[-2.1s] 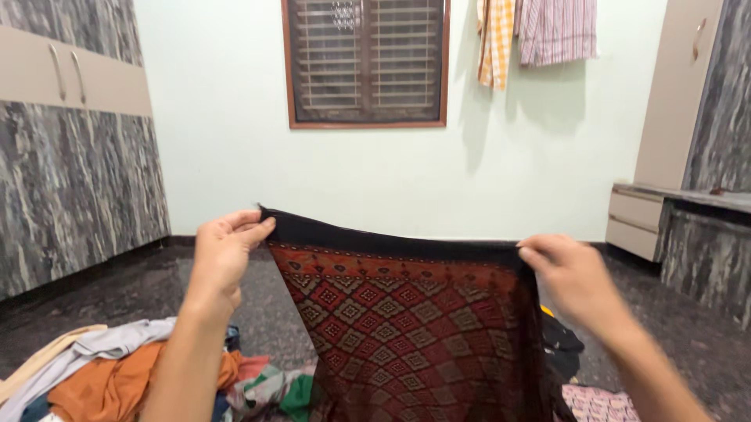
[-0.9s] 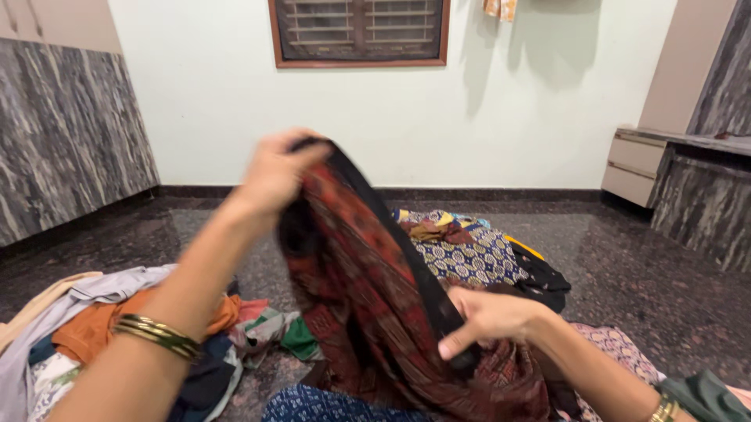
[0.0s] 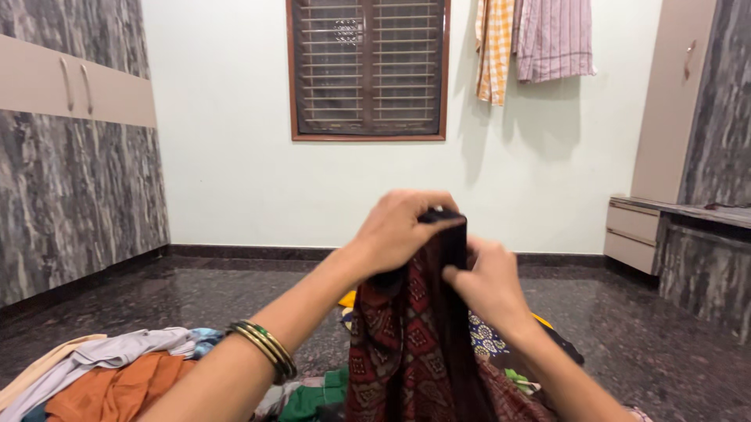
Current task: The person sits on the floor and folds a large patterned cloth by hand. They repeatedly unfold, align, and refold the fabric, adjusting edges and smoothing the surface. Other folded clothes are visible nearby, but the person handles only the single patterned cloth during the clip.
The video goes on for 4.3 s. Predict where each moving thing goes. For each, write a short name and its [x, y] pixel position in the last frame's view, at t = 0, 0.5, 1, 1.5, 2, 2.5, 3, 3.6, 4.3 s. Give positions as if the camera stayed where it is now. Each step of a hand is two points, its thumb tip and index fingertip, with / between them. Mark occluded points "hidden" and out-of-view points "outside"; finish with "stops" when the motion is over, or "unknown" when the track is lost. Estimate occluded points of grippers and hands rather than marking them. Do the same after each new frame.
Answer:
red and black patterned cloth: [411, 328] [419, 309] [421, 270] [349, 279] [440, 259] outside outside outside outside
left hand: [456, 221]/[453, 210] [350, 244]/[353, 208] [290, 151]/[307, 136] [246, 107]/[254, 90] [290, 143]/[300, 131] outside outside/[343, 421] outside outside
right hand: [452, 274]/[452, 257] [554, 224]/[550, 229] [564, 200]/[550, 199] [510, 389]/[498, 374] [741, 160]/outside outside outside outside outside

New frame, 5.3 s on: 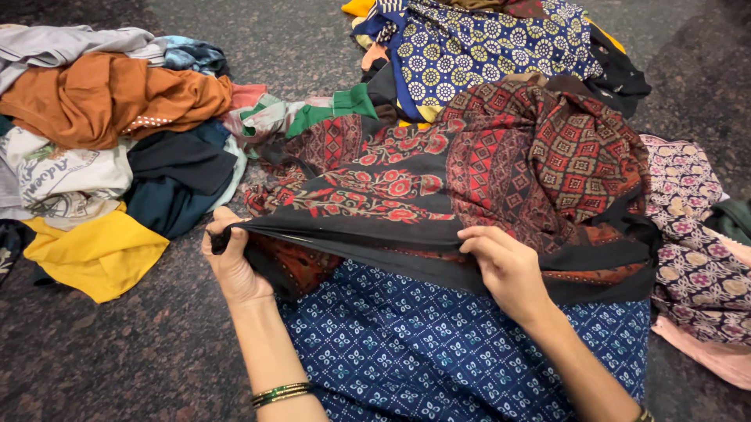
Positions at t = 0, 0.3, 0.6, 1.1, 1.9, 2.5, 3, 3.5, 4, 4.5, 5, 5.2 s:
left hand: [244, 227]/[232, 233] [246, 227]/[237, 234] [246, 229]/[242, 236] [247, 227]/[241, 234] [241, 220]/[227, 236] [243, 217]/[231, 228] [237, 216]/[224, 233] [233, 216]/[221, 234] [233, 213]/[219, 232] [229, 212]/[217, 231] [224, 209]/[215, 213] [221, 208]/[212, 216]
right hand: [476, 249]/[472, 245] [479, 245]/[471, 237] [480, 249]/[468, 239] [448, 265]/[451, 251] [486, 243]/[490, 237] [503, 213]/[499, 201] [461, 285]/[465, 271] [456, 275]/[457, 265] [482, 261]/[488, 254] [483, 247]/[478, 234] [453, 282]/[451, 268] [441, 274]/[448, 263]

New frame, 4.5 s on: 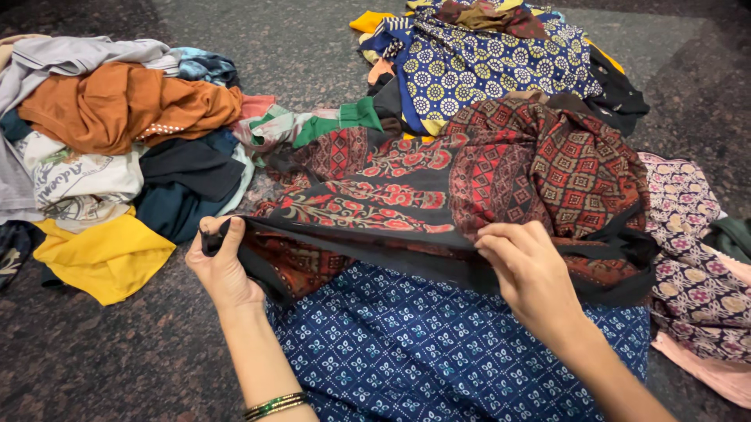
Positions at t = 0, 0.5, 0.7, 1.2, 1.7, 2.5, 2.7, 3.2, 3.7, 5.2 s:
red and black patterned cloth: [464, 199] [467, 199] [467, 197] [466, 190] [476, 177] [506, 177] [501, 184] [481, 183] [530, 167] [533, 213]
left hand: [242, 217]/[229, 235] [236, 214]/[228, 218] [233, 213]/[225, 220] [238, 210]/[224, 227] [262, 209]/[248, 213] [441, 215]/[440, 177] [491, 249]/[494, 222] [245, 128]/[239, 120] [266, 44]/[260, 34] [349, 216]/[348, 201]
right hand: [488, 258]/[483, 245] [458, 292]/[457, 278] [446, 284]/[454, 272] [500, 256]/[504, 249] [566, 203]/[567, 191] [464, 224]/[456, 224] [480, 234]/[469, 235] [508, 317]/[521, 300] outside [667, 344]/[663, 288]

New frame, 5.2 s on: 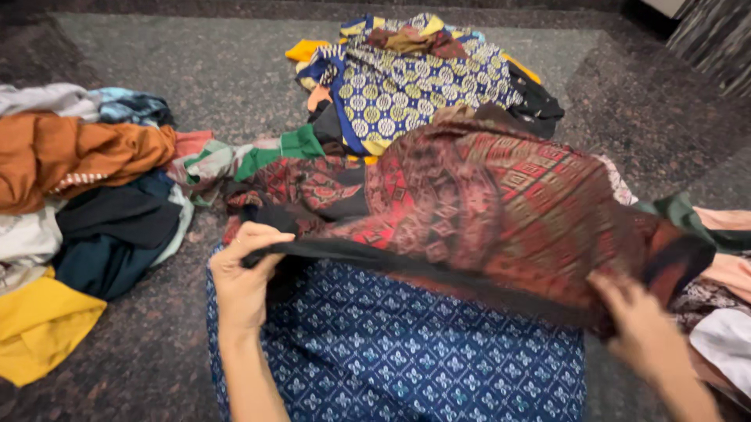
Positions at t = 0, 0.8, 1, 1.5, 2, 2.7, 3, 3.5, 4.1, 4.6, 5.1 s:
red and black patterned cloth: [469, 223] [463, 222] [460, 220] [452, 220] [446, 223] [442, 222] [442, 226] [443, 227] [441, 226] [438, 220] [447, 217]
left hand: [290, 251]/[286, 236] [268, 258]/[261, 245] [268, 256]/[261, 244] [270, 254]/[261, 242] [266, 248]/[257, 235] [266, 245]/[256, 235] [267, 248]/[257, 237] [268, 250]/[258, 241] [266, 252]/[258, 241] stops
right hand: [608, 326]/[596, 275] [442, 313]/[455, 276] [445, 299]/[453, 274] [465, 268]/[464, 256] [452, 318]/[459, 299] [436, 306]/[441, 290] [458, 287]/[454, 283] [436, 284]/[435, 277] [425, 292]/[430, 279] [471, 270]/[468, 260] [479, 264]/[475, 260]

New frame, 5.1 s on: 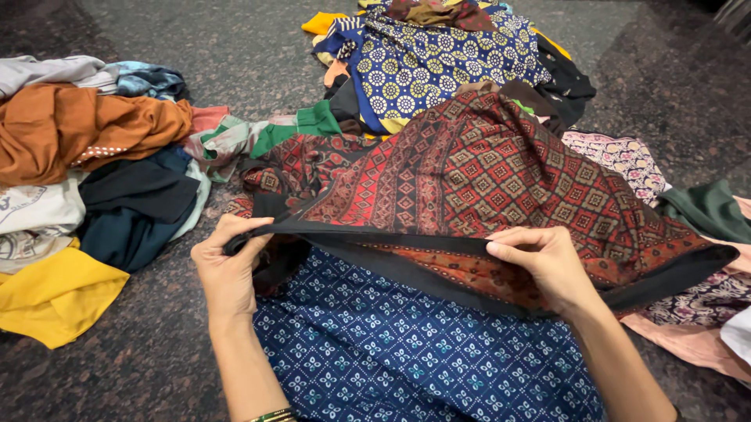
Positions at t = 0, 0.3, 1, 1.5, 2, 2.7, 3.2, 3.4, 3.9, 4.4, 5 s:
red and black patterned cloth: [464, 199] [463, 200] [461, 200] [457, 201] [455, 201] [462, 121] [445, 197] [440, 179] [484, 140] [448, 199] [452, 195]
left hand: [274, 235]/[266, 220] [273, 236]/[266, 222] [266, 225]/[261, 215] [263, 226]/[256, 217] [261, 228]/[257, 219] outside [472, 100]/[480, 78] [478, 88]/[476, 91] [297, 57]/[293, 39] [291, 205]/[292, 196] [291, 214]/[291, 202]
right hand: [495, 250]/[491, 245] [496, 252]/[492, 248] [498, 233]/[489, 222] [474, 288]/[465, 281] [483, 269]/[486, 261] [740, 4]/[703, 5] [476, 93]/[464, 103] [477, 119]/[471, 114] outside [548, 322]/[548, 296] [469, 238]/[467, 229]

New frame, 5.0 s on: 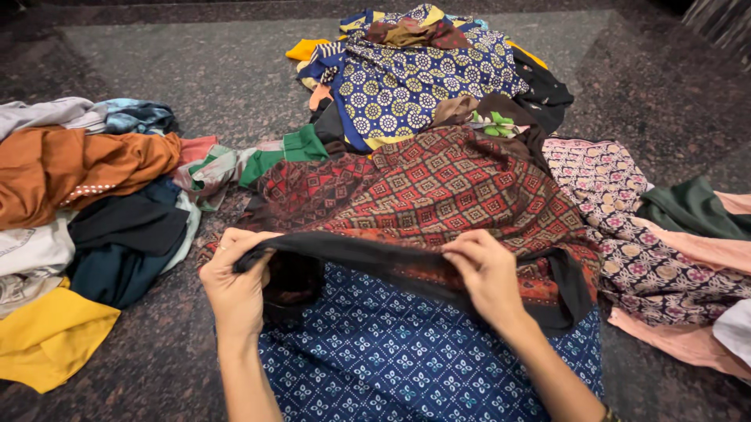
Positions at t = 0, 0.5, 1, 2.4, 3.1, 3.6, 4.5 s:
left hand: [275, 246]/[274, 234] [274, 242]/[271, 233] [304, 232]/[304, 220] [330, 243]/[328, 227] [326, 248]/[325, 229] [265, 232]/[258, 223] [247, 246]/[243, 239]
right hand: [449, 256]/[447, 247] [519, 231]/[514, 219] [669, 295]/[661, 276] [446, 263]/[442, 246] [427, 250]/[425, 243] [559, 226]/[553, 235] [632, 302]/[625, 261]

